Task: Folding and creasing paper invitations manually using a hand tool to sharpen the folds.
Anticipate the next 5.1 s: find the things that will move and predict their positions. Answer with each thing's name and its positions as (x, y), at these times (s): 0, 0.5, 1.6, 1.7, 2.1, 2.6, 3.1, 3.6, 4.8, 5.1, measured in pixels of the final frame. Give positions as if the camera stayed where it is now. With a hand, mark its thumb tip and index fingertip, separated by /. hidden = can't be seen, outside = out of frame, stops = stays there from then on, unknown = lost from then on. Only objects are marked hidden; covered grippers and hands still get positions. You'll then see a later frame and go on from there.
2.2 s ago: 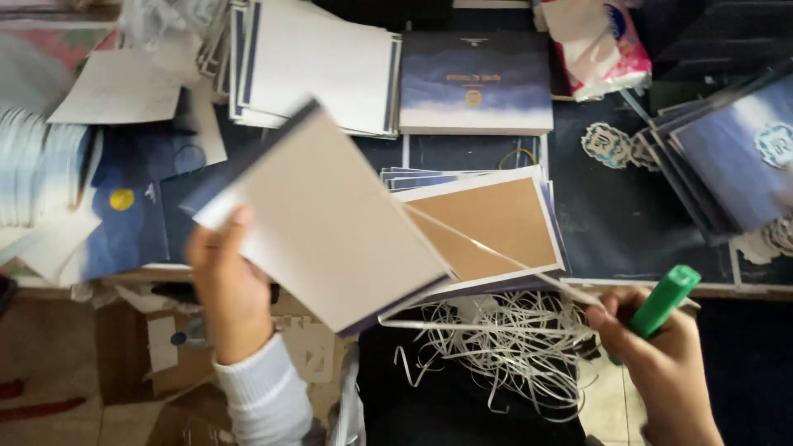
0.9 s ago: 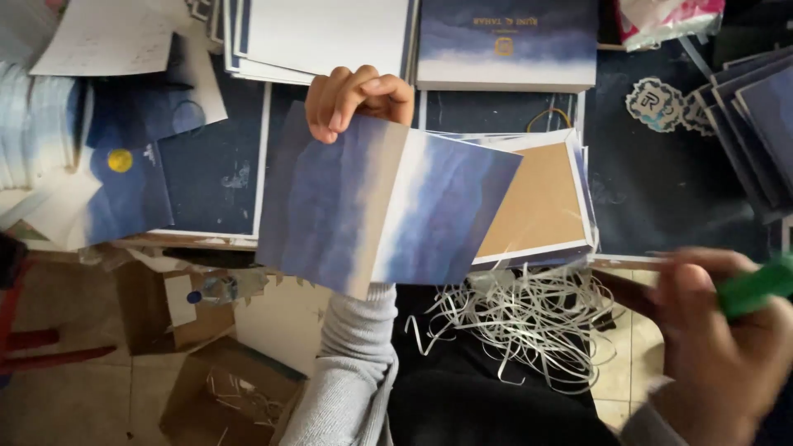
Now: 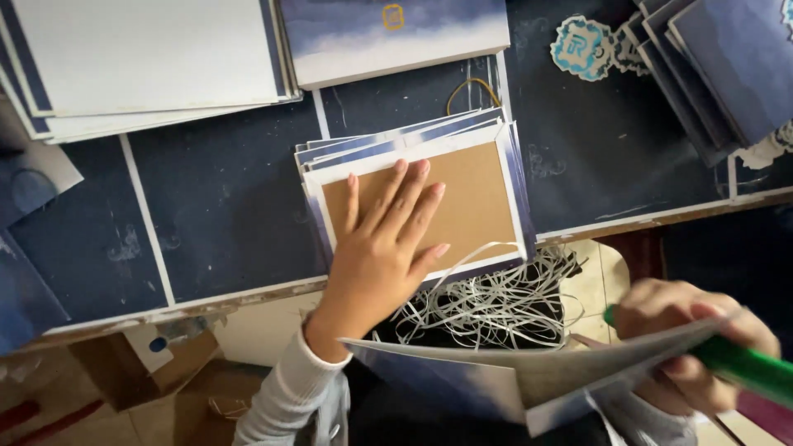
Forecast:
green utility knife: (719, 356) (779, 330) (523, 210) (524, 209) (524, 208) (530, 206) (542, 208) (532, 203) (526, 197) (518, 194)
blue gatefold invitation: (533, 372) (579, 311) (417, 221) (417, 219) (418, 216) (423, 211) (423, 219) (422, 216) stops
white tape backing strip: (477, 254) (492, 375) (492, 339) stops
left hand: (449, 242)/(442, 184) (472, 373)/(435, 352) (333, 246)/(323, 268) (333, 245)/(323, 268) (336, 239)/(325, 266) (342, 225)/(329, 251) stops
right hand: (682, 368)/(706, 307) (755, 321)/(745, 297) (505, 198)/(515, 153) (506, 197)/(515, 154) (506, 197)/(514, 154) (513, 196)/(517, 158) (516, 194)/(527, 161) (509, 192)/(518, 158) (508, 193)/(511, 154) (511, 200)/(509, 150)

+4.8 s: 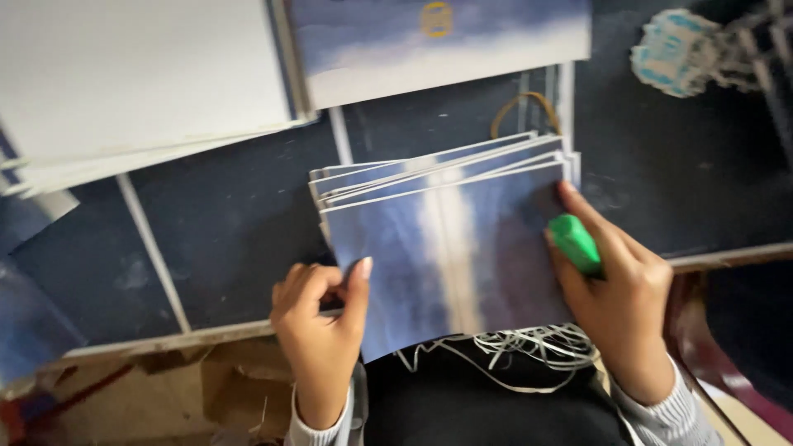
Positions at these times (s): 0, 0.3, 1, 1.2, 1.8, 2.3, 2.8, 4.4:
green utility knife: (577, 245) (568, 241) (629, 253) (618, 250) (581, 294) (510, 289) (402, 276) hidden
blue gatefold invitation: (451, 260) (452, 261) (453, 263) (454, 260) (458, 259) (453, 268) (436, 279) (465, 274)
left hand: (364, 262)/(347, 300) (364, 262)/(347, 298) (353, 257)/(343, 290) (351, 257)/(342, 292) (360, 255)/(340, 300) (368, 265)/(339, 298) (327, 265)/(320, 307) (377, 362)/(366, 342)
right hand: (555, 235)/(565, 192) (557, 242)/(563, 191) (563, 286)/(576, 287) (558, 284)/(579, 292) (571, 280)/(550, 271) (513, 269)/(481, 266) (406, 270)/(361, 268) (729, 312)/(778, 307)

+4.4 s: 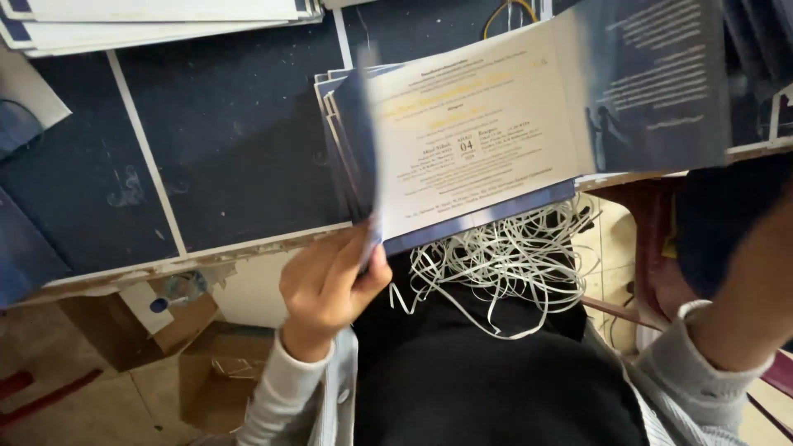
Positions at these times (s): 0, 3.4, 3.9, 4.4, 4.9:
green utility knife: hidden outside (578, 277) (461, 294) (769, 283)
blue gatefold invitation: (155, 9) (52, 69) (379, 54) (519, 79) (516, 217)
left hand: (383, 250)/(371, 233) outside (338, 198)/(311, 157) (464, 214)/(437, 157) (475, 248)/(447, 271)
right hand: (701, 166)/(741, 155) outside (519, 237)/(548, 197) (482, 232)/(484, 239) (617, 315)/(612, 300)

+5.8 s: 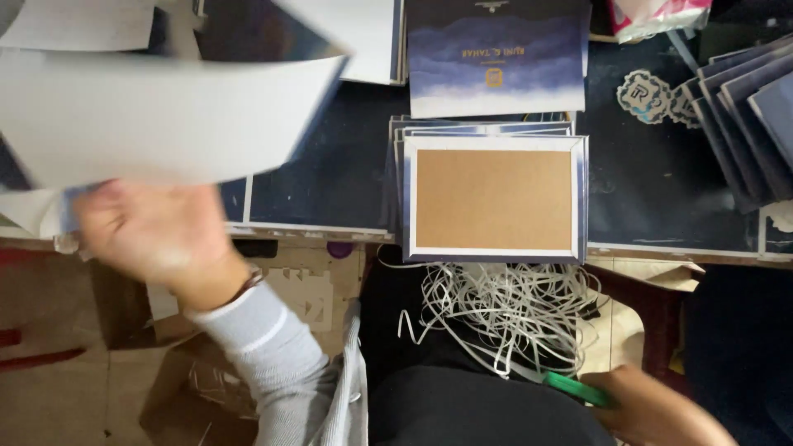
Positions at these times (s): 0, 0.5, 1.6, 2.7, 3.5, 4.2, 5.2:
green utility knife: (582, 391) (617, 238) (612, 229) (584, 205) (600, 212) (581, 201) (618, 233)
blue gatefold invitation: (161, 111) (423, 260) (493, 211) (489, 199) (497, 201) (490, 198) (484, 192)
left hand: (107, 180)/(104, 174) (433, 151)/(520, 194) (416, 213)/(391, 229) (409, 200)/(394, 218) (420, 180)/(404, 201) (420, 185)/(406, 202) (410, 178)/(398, 200)
right hand: (611, 386)/(597, 368) (561, 243)/(595, 166) (579, 216)/(604, 182) (568, 198)/(577, 166) (573, 196)/(587, 176) (573, 206)/(578, 162) (568, 247)/(580, 255)

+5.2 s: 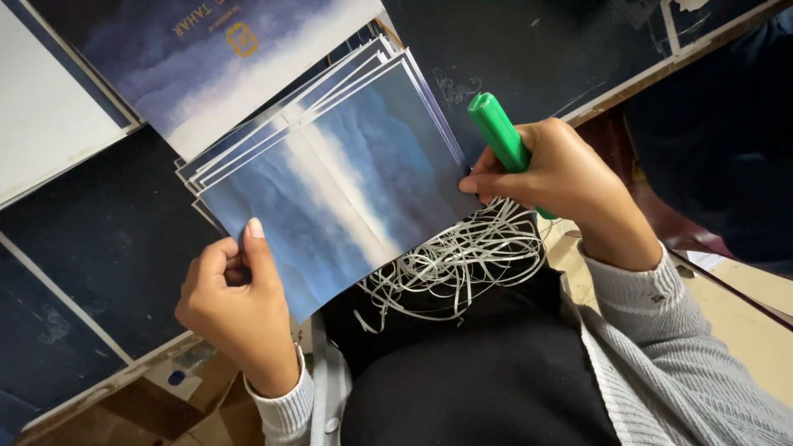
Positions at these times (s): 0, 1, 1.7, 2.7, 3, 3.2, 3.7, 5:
green utility knife: (506, 142) (326, 276) (330, 221) (187, 177) (304, 207) (361, 200) (187, 185) hidden
blue gatefold invitation: (337, 186) (327, 198) (278, 166) (265, 184) (275, 182) (320, 183) (314, 199) (325, 206)
blue cover board with brown back: hidden hidden (302, 146) (287, 164) (295, 165) (338, 169) hidden hidden
left hand: (246, 223)/(252, 255) (236, 232)/(243, 274) (211, 263)/(220, 255) (335, 300)/(320, 299) (312, 271)/(272, 243) (324, 272)/(275, 247) (309, 288)/(167, 282) (274, 309)/(199, 325)
right hand: (461, 188)/(478, 189) (328, 247)/(277, 269) (355, 222)/(302, 205) (207, 191)/(143, 187) (318, 217)/(269, 194) (382, 210)/(337, 192) (228, 184)/(171, 192) unknown

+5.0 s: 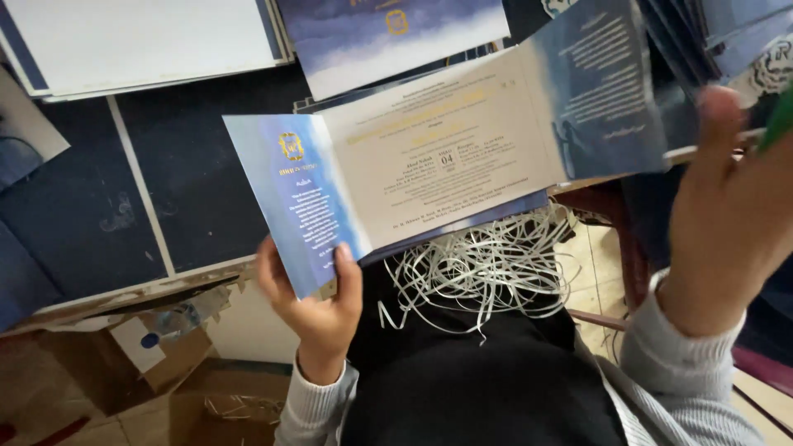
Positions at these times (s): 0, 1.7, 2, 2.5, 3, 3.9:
green utility knife: hidden (431, 143) (470, 145) (651, 116) (671, 202) outside
blue gatefold invitation: (440, 155) (429, 156) (422, 164) hidden hidden hidden
blue gatefold invitation: (149, 40) (149, 40) (149, 40) (149, 40) (41, 7) outside
blue cover board with brown back: (396, 31) (381, 5) (485, 10) (432, 160) stops
left hand: (346, 247)/(285, 235) (367, 77)/outside outside/(387, 9) (206, 83)/(133, 64) outside (85, 68)/(48, 59)

